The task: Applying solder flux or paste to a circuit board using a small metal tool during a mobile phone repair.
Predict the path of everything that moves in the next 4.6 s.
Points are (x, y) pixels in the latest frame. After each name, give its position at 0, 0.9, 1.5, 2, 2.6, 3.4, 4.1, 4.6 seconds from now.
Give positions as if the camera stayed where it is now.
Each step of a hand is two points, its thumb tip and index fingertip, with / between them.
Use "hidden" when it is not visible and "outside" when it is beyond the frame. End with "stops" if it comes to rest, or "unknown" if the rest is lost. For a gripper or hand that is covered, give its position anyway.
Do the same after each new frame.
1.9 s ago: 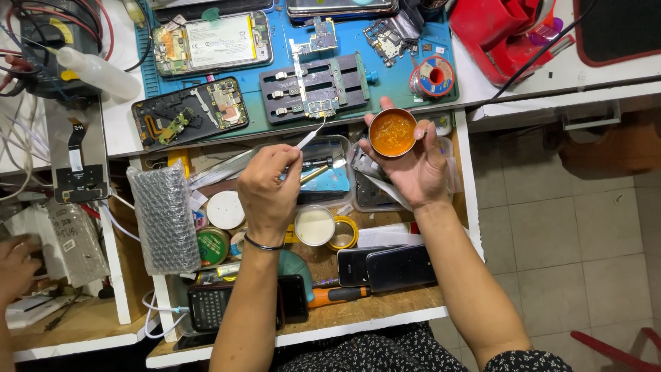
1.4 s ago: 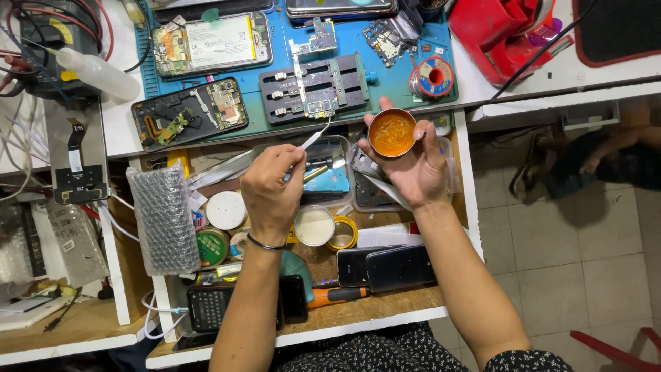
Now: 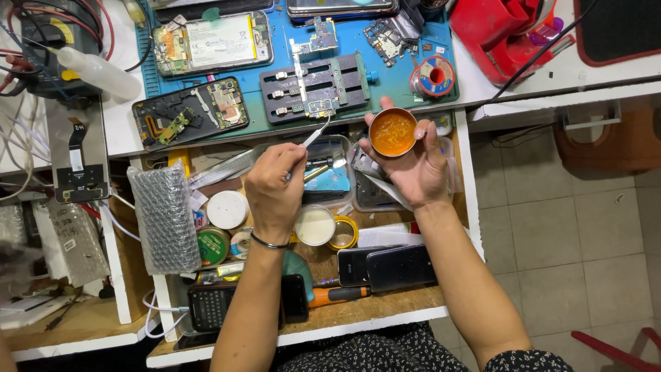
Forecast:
left hand: (303, 152)/(307, 156) (298, 152)/(303, 156) (300, 154)/(305, 157) (302, 152)/(302, 149) (298, 151)/(300, 148) (293, 152)/(294, 148) (299, 151)/(303, 155) (299, 151)/(302, 154)

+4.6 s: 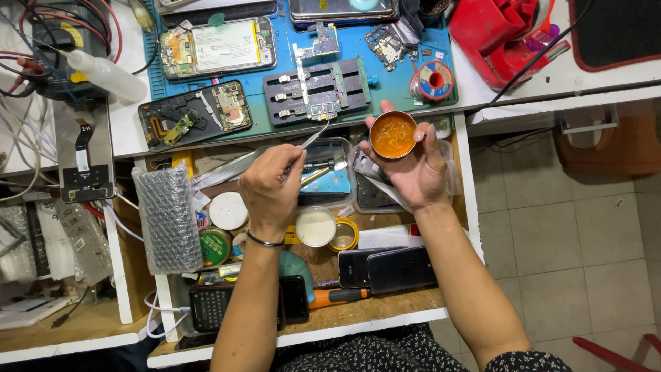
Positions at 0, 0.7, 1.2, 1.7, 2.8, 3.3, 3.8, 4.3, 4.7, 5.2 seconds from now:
metal tweezers: (305, 145) (284, 139) (287, 143) (239, 152) hidden (381, 238) stops
round tin of orange flux: (393, 135) (394, 136) (395, 136) (405, 126) (421, 138) (385, 157) (394, 147) (399, 147) (397, 145) (390, 147)
round tin lid with white inside: (315, 227) (315, 227) (315, 227) (315, 227) (315, 227) (315, 227) (315, 227) (315, 227) (320, 235) (373, 201)
left hand: (301, 152)/(304, 155) (283, 147)/(285, 147) (286, 146)/(285, 152) (266, 145)/(242, 131) (379, 226)/(380, 227) (379, 198)/(356, 138) (266, 213)/(274, 190) (337, 236)/(299, 223) (337, 250)/(305, 229) (377, 232)/(371, 168)
right hand: (433, 127)/(418, 142) (433, 128)/(418, 142) (434, 127)/(419, 142) (446, 122)/(427, 134) (466, 137)/(451, 153) (425, 148)/(411, 165) (434, 146)/(419, 157) (443, 147)/(428, 158) (448, 143)/(430, 155) (435, 144)/(416, 156)

